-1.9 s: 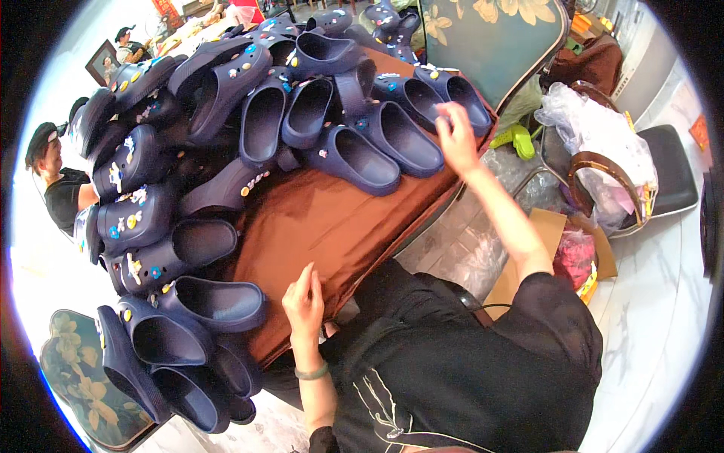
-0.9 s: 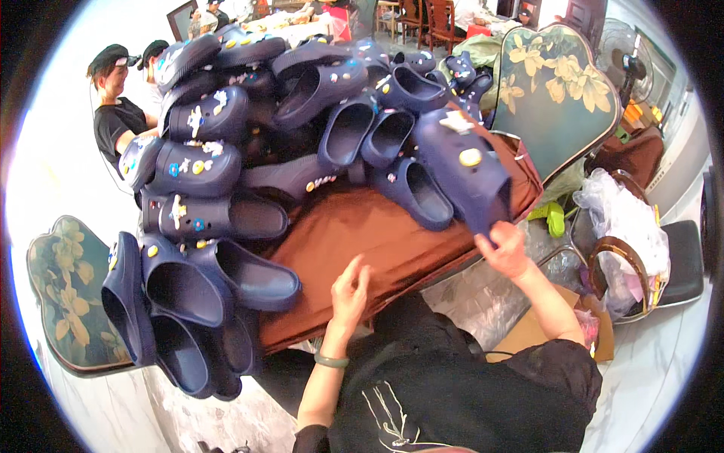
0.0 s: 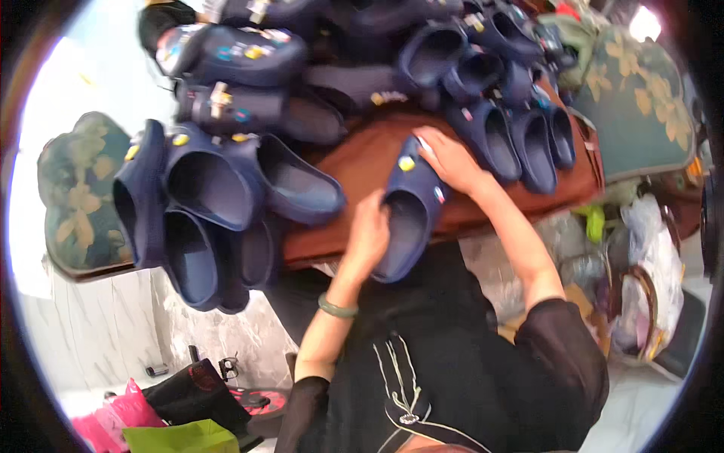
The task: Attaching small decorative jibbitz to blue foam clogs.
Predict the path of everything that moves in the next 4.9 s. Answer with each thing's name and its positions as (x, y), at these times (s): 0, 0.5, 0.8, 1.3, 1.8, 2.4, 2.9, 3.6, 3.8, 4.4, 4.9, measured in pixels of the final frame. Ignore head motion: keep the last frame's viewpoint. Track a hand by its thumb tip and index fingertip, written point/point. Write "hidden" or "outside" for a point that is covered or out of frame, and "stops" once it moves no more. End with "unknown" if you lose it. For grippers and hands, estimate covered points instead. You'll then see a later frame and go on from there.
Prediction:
navy clog with white, yellow and small round charms: (407, 210) (415, 211) (405, 198) (406, 209) (404, 202) (375, 199) (378, 198) (376, 201) (378, 199) stops
white and blue figure charm: (423, 144) (429, 141) hidden hidden hidden hidden (439, 143) (439, 143) (439, 143) (417, 124) (381, 142)
round yellow charm: (406, 163) (415, 168) (401, 154) (401, 138) (400, 124) (417, 141) stops
small round blue, white and red charm: (438, 194) (447, 196) (434, 184) (437, 189) (436, 191) (399, 187) hidden hidden hidden (433, 173) (433, 173)
left hand: (381, 209)/(378, 191) (395, 210)/(389, 191) (382, 199)/(377, 182) (439, 224)/(423, 204) (431, 225)/(423, 208) (408, 212)/(399, 204) (392, 198)/(387, 179) (393, 193)/(389, 175) (404, 203)/(396, 184) (408, 205)/(399, 188) (411, 204)/(399, 184)
right hand: (419, 152)/(414, 132) (425, 145)/(426, 135) (431, 116)/(427, 111) (397, 166)/(394, 164) (400, 119)/(399, 119) (414, 136)/(418, 132) (399, 178)/(414, 192) (430, 170)/(439, 168) (428, 173)/(434, 169) (428, 131)/(425, 121) (405, 147)/(389, 138)

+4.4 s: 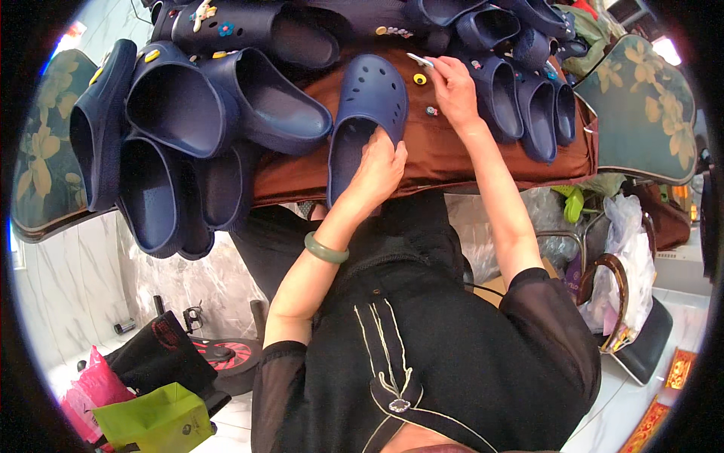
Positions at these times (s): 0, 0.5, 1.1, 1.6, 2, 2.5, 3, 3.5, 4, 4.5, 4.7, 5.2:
white and blue figure charm: (420, 60) (378, 71) (379, 71) (382, 70) (383, 72) hidden hidden hidden hidden (385, 70) stops
round yellow charm: (420, 79) (420, 79) (420, 79) (420, 77) (427, 73) (366, 82) (364, 88) (366, 91) (360, 88) (351, 92) stops
small round blue, white and red charm: (432, 111) (432, 111) (432, 111) (432, 111) (432, 111) (432, 111) (432, 111) (432, 111) (432, 111) (430, 110) (413, 102) (399, 112)
left hand: (399, 142)/(390, 123) (403, 141)/(391, 119) (406, 142)/(394, 127) (403, 142)/(390, 132) (405, 144)/(393, 134) (408, 143)/(399, 132) (411, 146)/(401, 135) (411, 144)/(400, 133) (405, 142)/(397, 126) (399, 148)/(388, 124) (397, 146)/(389, 121) (402, 147)/(394, 129)
right hand: (430, 69)/(429, 59) (404, 80)/(387, 68) (400, 76)/(393, 67) (423, 80)/(424, 68) (421, 79)/(424, 64) (370, 86)/(363, 74) (377, 86)/(365, 80) (371, 89)/(365, 83) (371, 80)/(373, 71) (430, 113)/(429, 103) (414, 112)/(414, 102) (405, 126)/(404, 112)

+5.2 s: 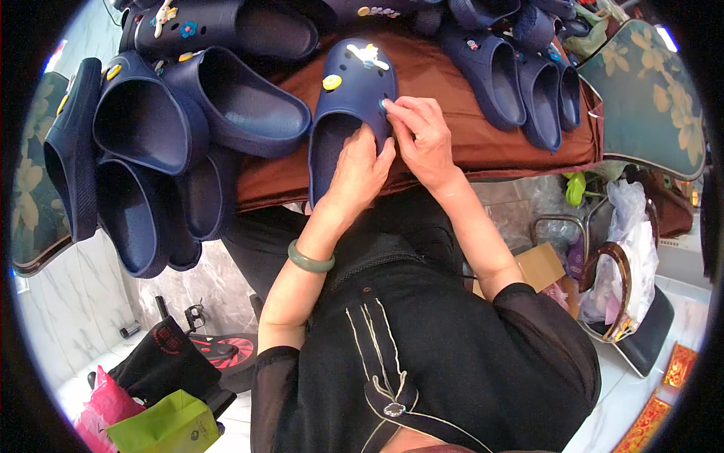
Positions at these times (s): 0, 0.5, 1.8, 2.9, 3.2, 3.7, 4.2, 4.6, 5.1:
navy clog with white, yellow and small round charms: (352, 118) (363, 112) (621, 123) (601, 113) stops
navy clog with lettering, blue and yellow charms: (568, 93) (568, 93) (568, 93) (568, 93) (568, 93) (591, 99) (394, 122) (380, 141) (381, 143)
white and blue figure charm: (368, 55) (386, 49) (656, 98) (596, 78) stops
round yellow charm: (331, 83) (343, 77) (650, 108) (595, 87) stops
white lettering charm: hidden hidden hidden hidden hidden hidden (372, 61) (391, 74) (380, 73)
blue flower charm: hidden hidden hidden hidden hidden hidden (368, 95) (354, 107) (357, 106)
small blue charm: hidden hidden hidden hidden hidden (608, 91) (404, 81) (410, 108) (411, 109)
oval yellow charm: hidden hidden hidden hidden hidden hidden (423, 94) (413, 130) (415, 131)
left hand: (391, 141)/(382, 121) (383, 143)/(373, 122) (424, 177)/(432, 166) (372, 137)/(370, 128) (378, 133)/(376, 123) (378, 136)/(376, 126) (373, 139)/(329, 97) (355, 145)/(347, 100) (357, 148)/(351, 101)
right hand: (394, 118)/(392, 102) (394, 130)/(385, 105) (550, 141)/(545, 128) (566, 100)/(576, 102) (569, 101)/(574, 112) (590, 137)/(583, 140) (432, 144)/(443, 146) (425, 85)/(426, 71) (383, 76)/(380, 56)

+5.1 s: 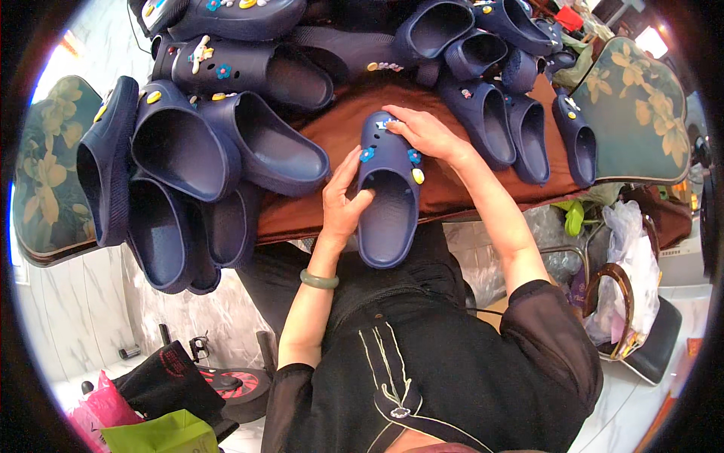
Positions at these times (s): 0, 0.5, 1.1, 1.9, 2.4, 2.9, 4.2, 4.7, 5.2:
white lettering charm: (387, 125) (387, 125) (397, 125) hidden hidden hidden (408, 114) stops
blue flower charm: (368, 154) (369, 156) (372, 157) (373, 157) (371, 158) hidden hidden (432, 117) (432, 117)
oval yellow charm: (417, 176) (417, 177) (417, 183) (419, 182) (418, 181) (419, 180) (414, 158) stops
left hand: (367, 191)/(362, 150) (368, 193)/(364, 153) (367, 194)/(365, 154) (370, 195)/(366, 154) (369, 193)/(366, 154) (370, 189)/(357, 167) (371, 181)/(352, 151) (380, 184)/(357, 152) (374, 185)/(356, 152)
right hand: (389, 128)/(386, 108) (389, 129)/(394, 115) (379, 132)/(391, 122) (385, 110)/(400, 119) (389, 96)/(407, 101) (373, 166)/(361, 166) (399, 127)/(415, 127) (410, 137)/(420, 141) (433, 123)/(433, 120)

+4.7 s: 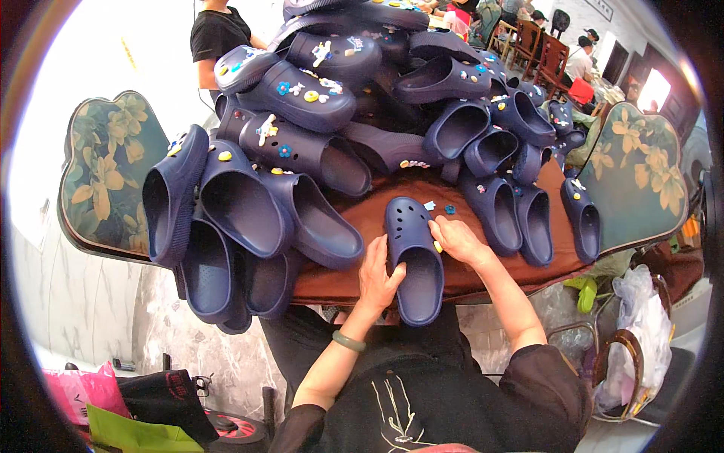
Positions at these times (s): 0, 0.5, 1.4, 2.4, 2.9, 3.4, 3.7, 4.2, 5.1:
right hand: (431, 225)/(440, 229) (452, 214)/(452, 211) (433, 241)/(440, 246) (437, 254)/(431, 241) (420, 252)/(409, 232) (419, 241)/(424, 240) (427, 247)/(438, 247) (422, 246)/(440, 253) (439, 247)/(445, 266)

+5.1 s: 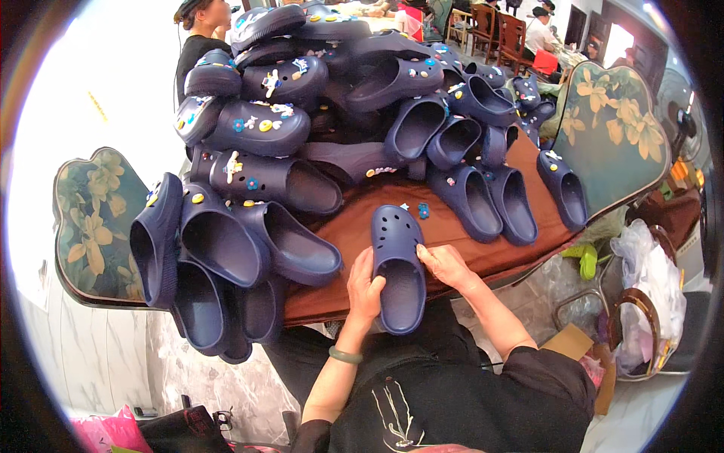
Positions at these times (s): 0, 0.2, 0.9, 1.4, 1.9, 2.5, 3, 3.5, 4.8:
navy clog with lettering, blue and yellow charms: (398, 268) (399, 269) (397, 269) (402, 268) (386, 259) (390, 261) (377, 270) (377, 270) (370, 277)
white lettering charm: (404, 207) (404, 207) (404, 207) (404, 207) (404, 207) (404, 207) (404, 207) (404, 207) (383, 234)
oval yellow charm: hidden hidden (415, 250) (423, 260) (408, 255) (442, 217) (435, 220) hidden hidden
left hand: (381, 277)/(373, 249) (381, 276)/(375, 248) (380, 276)/(377, 251) (387, 270)/(378, 253) (410, 261)/(400, 271) (411, 264)/(399, 268) (402, 274)/(392, 267) (396, 273)/(384, 266) (388, 278)/(389, 269)
right hand: (417, 247)/(429, 264) (412, 249)/(431, 266) (413, 251)/(429, 258) (422, 261)/(421, 253) (407, 255)/(411, 251) (440, 221)/(440, 211) (436, 224)/(436, 213) (438, 222)/(437, 213) (398, 234)/(394, 227)

